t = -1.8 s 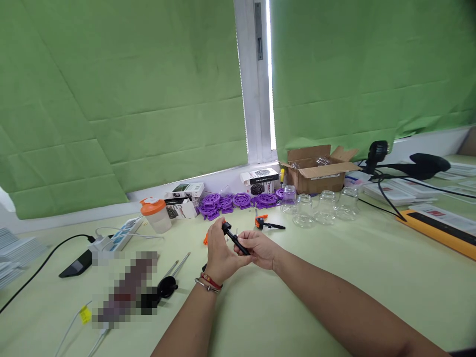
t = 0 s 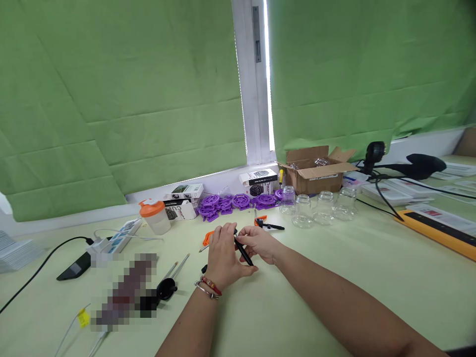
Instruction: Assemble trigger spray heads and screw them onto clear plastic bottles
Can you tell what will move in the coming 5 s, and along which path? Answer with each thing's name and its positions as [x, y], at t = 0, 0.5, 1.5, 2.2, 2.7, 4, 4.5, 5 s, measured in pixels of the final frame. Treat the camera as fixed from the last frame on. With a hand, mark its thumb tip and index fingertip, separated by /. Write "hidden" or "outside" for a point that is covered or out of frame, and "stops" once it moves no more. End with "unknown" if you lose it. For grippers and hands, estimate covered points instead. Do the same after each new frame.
black spray head with orange trigger: [233, 233] [230, 232] [222, 232] [230, 232] [231, 235] [233, 237] stops
left hand: [254, 268]/[238, 225] [252, 263]/[233, 223] [226, 235]/[222, 224] [249, 252]/[232, 226] [258, 258]/[234, 230] [258, 258]/[237, 233] [256, 257]/[238, 236] [254, 259]/[239, 235]
right hand: [236, 237]/[241, 239] [237, 238]/[240, 240] [236, 242]/[239, 235] [240, 241]/[243, 235] [238, 246]/[242, 239] stops

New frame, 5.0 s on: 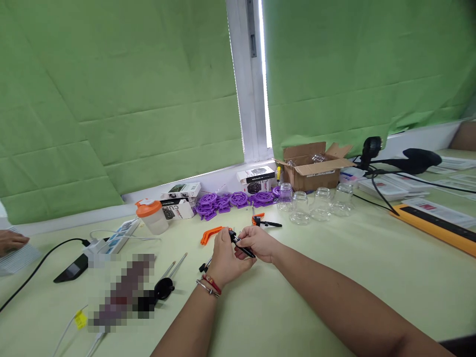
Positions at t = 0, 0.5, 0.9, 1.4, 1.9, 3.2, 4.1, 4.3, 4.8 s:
black spray head with orange trigger: [232, 236] [231, 235] [229, 235] [230, 236] [230, 236] [221, 237] [226, 241] stops
left hand: [251, 257]/[236, 233] [252, 255]/[235, 233] [249, 253]/[233, 231] [256, 256]/[234, 232] [252, 255]/[234, 237] [239, 248]/[225, 230] [243, 247]/[232, 235] [242, 246]/[234, 237] [243, 248]/[238, 239]
right hand: [237, 245]/[241, 238] [237, 245]/[241, 238] [234, 243]/[239, 238] [234, 245]/[240, 238] [234, 241]/[238, 238] [249, 239]/[249, 240] [231, 238]/[237, 240] [231, 238]/[236, 239] [235, 241]/[233, 245]

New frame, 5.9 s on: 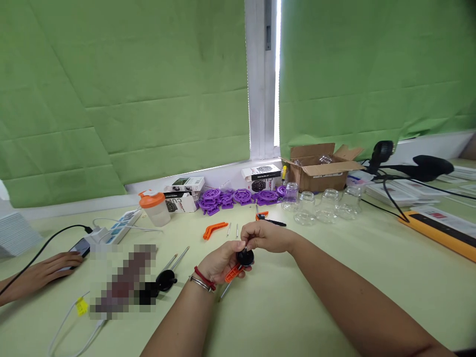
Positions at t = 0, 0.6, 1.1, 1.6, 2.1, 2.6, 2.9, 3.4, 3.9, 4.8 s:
right hand: [249, 248]/[244, 248] [248, 252]/[246, 251] [250, 248]/[245, 250] [248, 249]/[245, 250] [249, 252]/[246, 251] [250, 252]/[246, 250] [250, 255]/[246, 249] [251, 257]/[242, 244] [250, 258]/[240, 241] [247, 253]/[243, 240]

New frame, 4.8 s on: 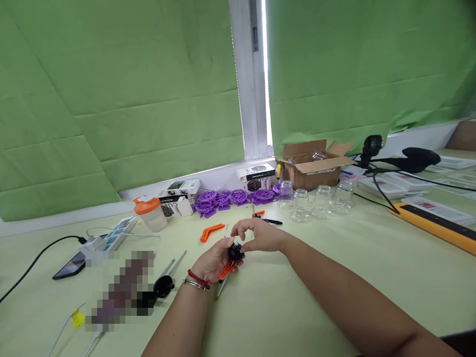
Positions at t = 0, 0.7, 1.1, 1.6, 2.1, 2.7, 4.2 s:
black spray head with orange trigger: [235, 253] [235, 253] [235, 253] [237, 250] [236, 250] [222, 231] [246, 227]
left hand: [232, 237]/[239, 246] [233, 237]/[240, 245] [232, 236]/[240, 245] [226, 233]/[243, 247] [225, 232]/[244, 247] [216, 222]/[222, 222] [222, 228]/[214, 221]
right hand: [243, 255]/[238, 242] [239, 253]/[238, 244] [239, 252]/[239, 244] [237, 250]/[235, 244] [237, 250]/[235, 245] [232, 231]/[234, 226] [264, 227]/[258, 227]

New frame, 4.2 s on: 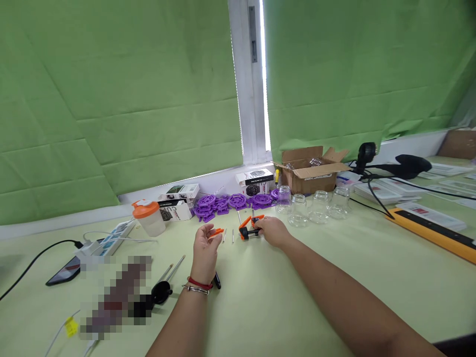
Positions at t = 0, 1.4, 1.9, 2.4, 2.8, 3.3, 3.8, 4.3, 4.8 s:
black spray head body with tube: [161, 293] [154, 294] [164, 290] [173, 285] [180, 281] [190, 273] [236, 256] [228, 237] [235, 243]
orange trigger lever: [215, 234] [215, 234] [215, 234] [215, 234] [201, 238] [210, 224] [256, 218] [257, 213] [237, 237]
left hand: [221, 233]/[213, 226] [190, 256]/[189, 254] [181, 264]/[183, 261] [186, 261]/[188, 259] [197, 253]/[192, 257] [215, 245]/[213, 250] [238, 245]/[245, 254] [229, 234]/[229, 234] [244, 249]/[241, 237]
right hand: [263, 232]/[257, 231] [229, 264]/[220, 258] [237, 268]/[217, 264] [221, 234]/[218, 236] [218, 234]/[214, 237] [222, 229]/[222, 231] [253, 225]/[261, 224] [256, 220]/[255, 216] [247, 238]/[243, 235]

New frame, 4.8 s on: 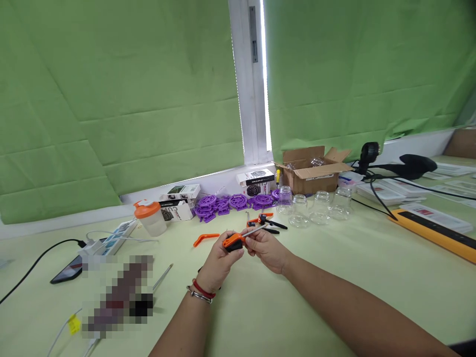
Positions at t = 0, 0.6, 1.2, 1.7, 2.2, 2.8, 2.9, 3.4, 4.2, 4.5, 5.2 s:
black spray head body with tube: [233, 244] [229, 246] [200, 235] [200, 236] [202, 235] [228, 244] [231, 247] [235, 251] [201, 234] [202, 233] [211, 234]
orange trigger lever: [234, 238] [234, 238] [201, 225] [199, 226] [201, 226] [230, 236] [234, 238] [236, 243] [201, 225] [201, 224] [213, 223]
black L-shaped plastic nozzle: [214, 276] [214, 276] [214, 276] [214, 276] [214, 276] hidden hidden hidden [213, 272] [221, 263] [230, 244]
small metal pin: hidden hidden hidden [227, 239] [227, 239] [233, 229] [233, 229] [232, 236] hidden hidden hidden
left hand: [244, 250]/[241, 237] [226, 235]/[234, 235] [196, 228]/[200, 229] [194, 227]/[198, 227] [196, 227]/[200, 229] [221, 233]/[230, 232] [227, 235]/[235, 235] [232, 237]/[238, 242] [197, 231]/[200, 229] [197, 232]/[201, 227] [204, 231]/[212, 227]
right hand: [246, 239]/[243, 235] [244, 242]/[241, 235] [234, 249]/[228, 249] [230, 253]/[231, 254] [230, 253]/[231, 253] [237, 219]/[237, 218] [236, 220]/[236, 221] [233, 234]/[230, 237] [210, 279]/[217, 267] [230, 265]/[229, 265] [235, 248]/[233, 247]

